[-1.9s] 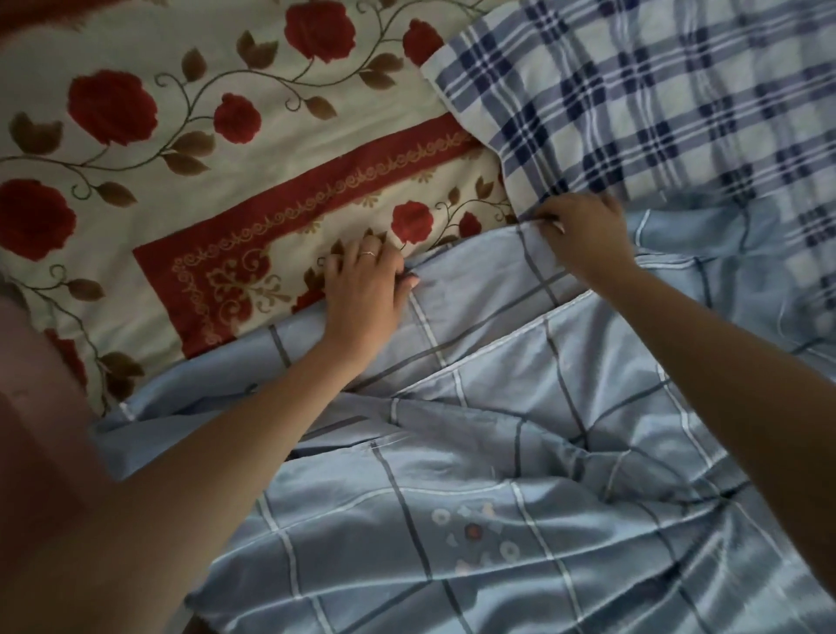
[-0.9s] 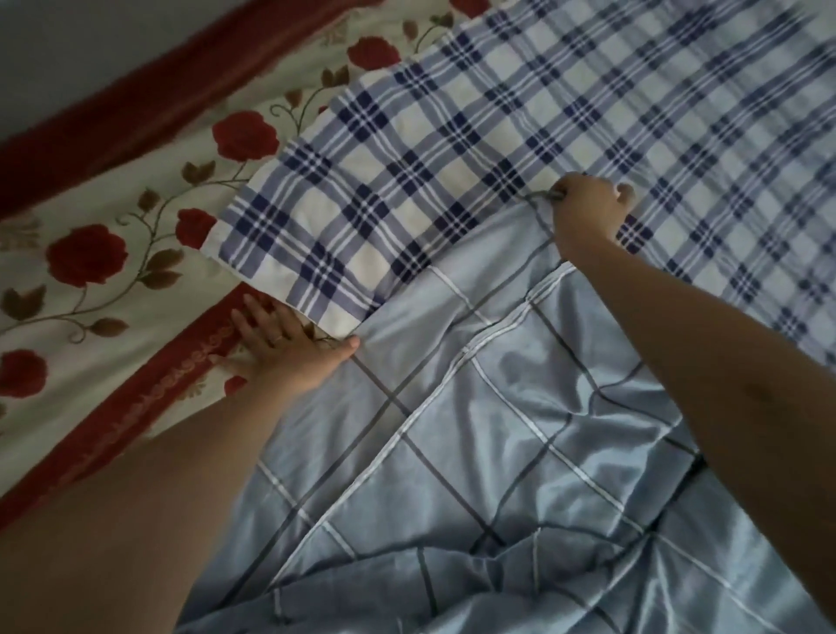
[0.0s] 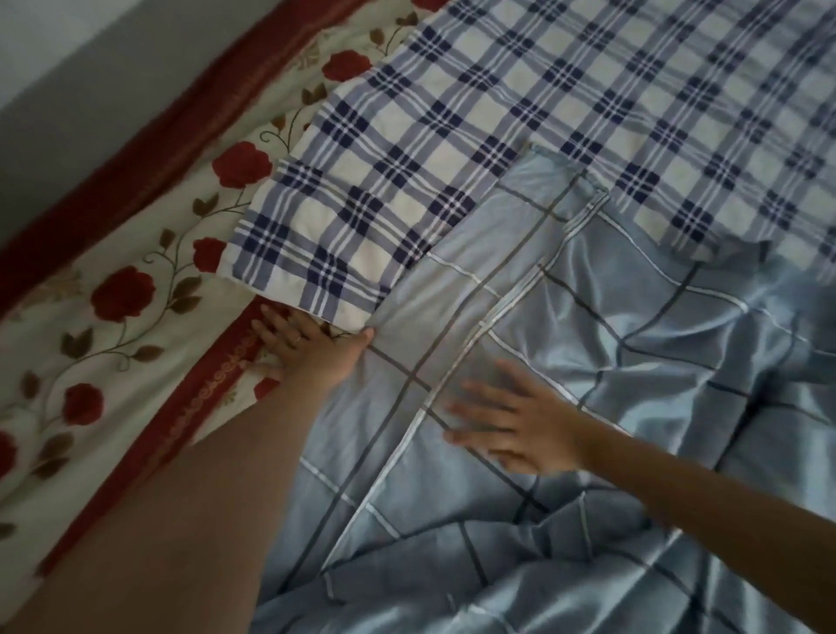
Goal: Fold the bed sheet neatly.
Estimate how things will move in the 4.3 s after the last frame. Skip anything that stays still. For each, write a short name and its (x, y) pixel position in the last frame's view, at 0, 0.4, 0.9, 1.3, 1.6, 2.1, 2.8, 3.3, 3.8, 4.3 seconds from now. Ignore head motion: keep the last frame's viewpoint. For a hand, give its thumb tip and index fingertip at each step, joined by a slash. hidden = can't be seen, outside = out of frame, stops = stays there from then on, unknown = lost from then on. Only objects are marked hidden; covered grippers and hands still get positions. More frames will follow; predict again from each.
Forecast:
blue-grey grid-pattern bed sheet: (562, 477) (577, 562) (622, 578) (681, 615) (660, 593) (651, 618) (655, 547) (676, 535) (683, 458) (673, 438)
left hand: (375, 324)/(282, 310) (518, 427)/(492, 371) (767, 600)/(712, 499) outside outside outside outside/(790, 416) (832, 562)/(793, 409) (756, 273)/(780, 241) (698, 209)/(681, 222)
right hand: (486, 440)/(450, 410) (659, 530)/(646, 468) outside outside outside outside outside outside outside outside

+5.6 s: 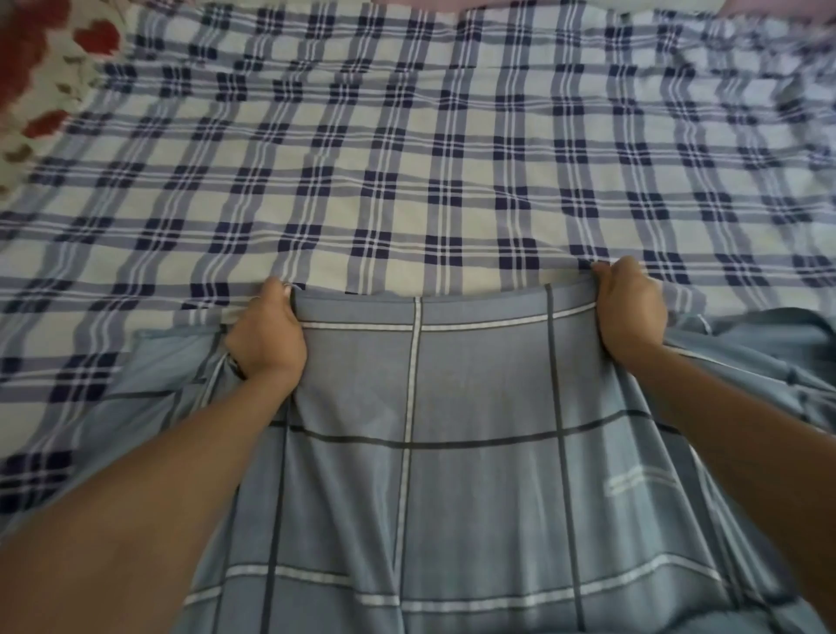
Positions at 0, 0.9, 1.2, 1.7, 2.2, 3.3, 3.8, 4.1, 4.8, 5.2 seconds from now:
blue-grey grid-pattern bed sheet: (444, 497) (415, 495) (451, 530) (595, 606) (636, 572) outside outside outside outside outside
left hand: (274, 289)/(273, 297) (271, 274)/(271, 286) (345, 335)/(333, 294) (496, 408)/(460, 371) (501, 413)/(466, 375) (557, 442)/(516, 417) outside outside unknown
right hand: (606, 260)/(616, 281) (464, 365)/(473, 316) (464, 352)/(466, 308) (824, 407)/(831, 362) outside outside outside outside outside outside

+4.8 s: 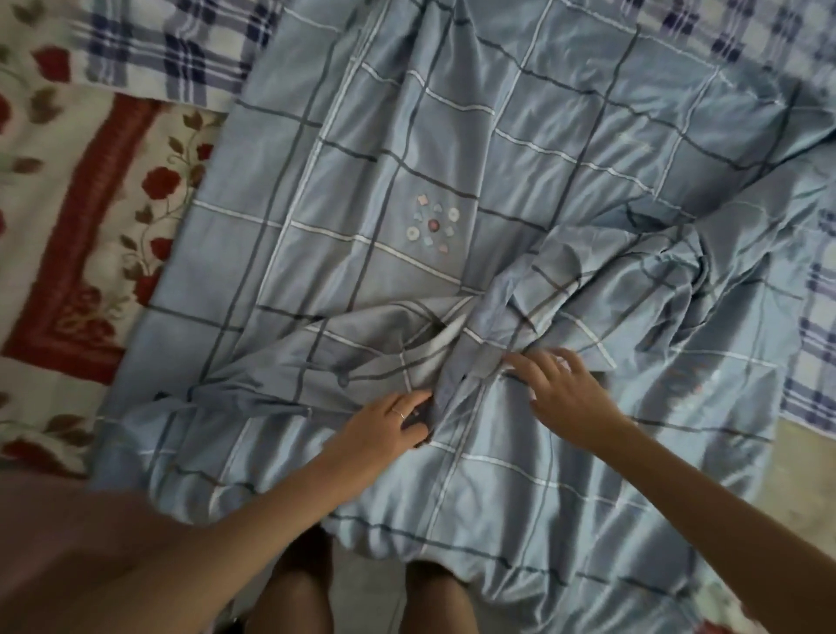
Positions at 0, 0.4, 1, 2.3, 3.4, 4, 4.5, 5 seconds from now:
blue-grey grid-pattern bed sheet: (477, 307) (477, 323) (468, 279) (428, 205) (446, 345) (507, 429) (553, 475) outside
left hand: (398, 453)/(411, 436) (384, 437)/(414, 398) (326, 246)/(344, 226) (300, 24)/outside (457, 531)/(475, 483) (457, 590)/(459, 544) (491, 624)/(491, 573) outside
right hand: (548, 397)/(508, 345) (498, 359)/(469, 335) (570, 271)/(567, 264) (404, 83)/(405, 22) (502, 552)/(496, 501) outside outside unknown

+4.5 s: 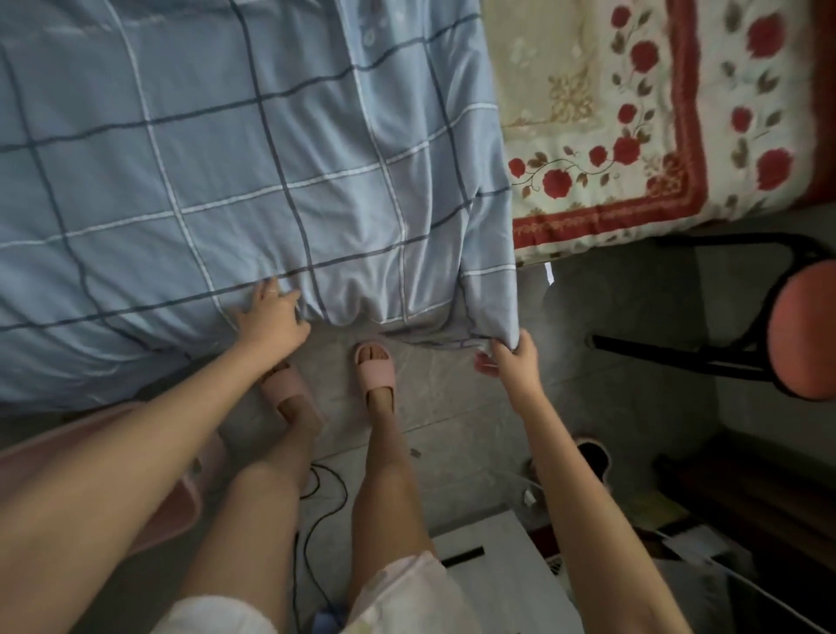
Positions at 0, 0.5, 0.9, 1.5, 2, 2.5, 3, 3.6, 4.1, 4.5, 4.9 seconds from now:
blue-grey grid-pattern bed sheet: (261, 163) outside hidden hidden hidden hidden hidden hidden hidden hidden hidden
left hand: (305, 323)/(295, 291) (331, 405)/(311, 349) unknown

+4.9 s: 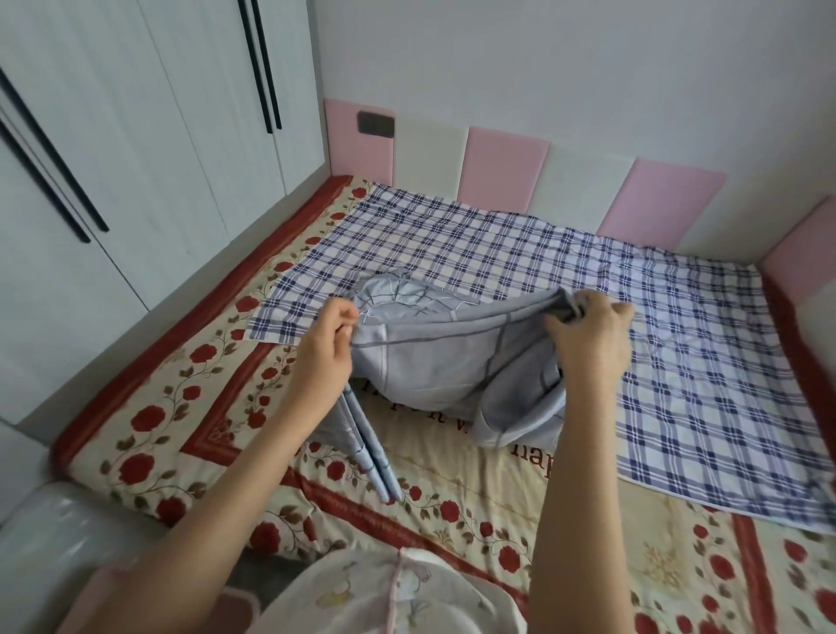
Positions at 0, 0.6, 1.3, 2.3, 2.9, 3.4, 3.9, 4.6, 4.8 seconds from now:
blue-grey grid-pattern bed sheet: (438, 359) (439, 396) (426, 371) (408, 426) (382, 563) (514, 314) outside (416, 411) (407, 442)
left hand: (347, 325)/(358, 313) (420, 334)/(424, 316) (400, 412)/(394, 407) outside/(366, 533) outside (371, 16)/(386, 16) outside (324, 470)/(308, 464) (279, 503)/(294, 498)
right hand: (553, 313)/(574, 301) (428, 348)/(415, 333) (498, 298)/(484, 283) (458, 632)/(562, 625) outside outside outside (578, 559)/(575, 544) (535, 579)/(534, 563)

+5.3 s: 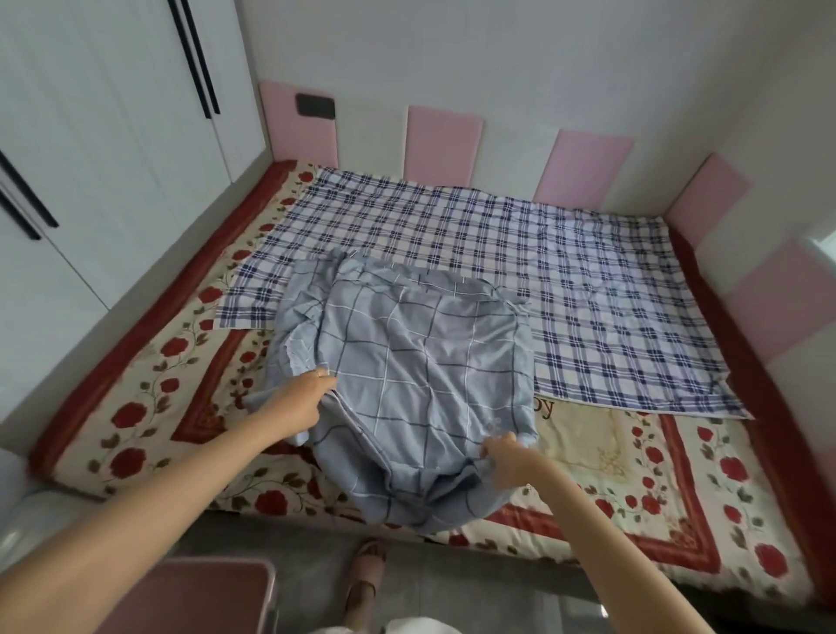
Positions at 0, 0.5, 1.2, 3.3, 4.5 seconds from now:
blue-grey grid-pattern bed sheet: (405, 379) (402, 410) (492, 158) (472, 386) (534, 352)
left hand: (304, 400)/(329, 395) (246, 570)/(242, 575) outside (368, 424)/(364, 422) (553, 340)/(565, 330)
right hand: (493, 471)/(491, 453) outside/(536, 631) (749, 6)/outside (578, 501)/(580, 504) (608, 357)/(604, 355)

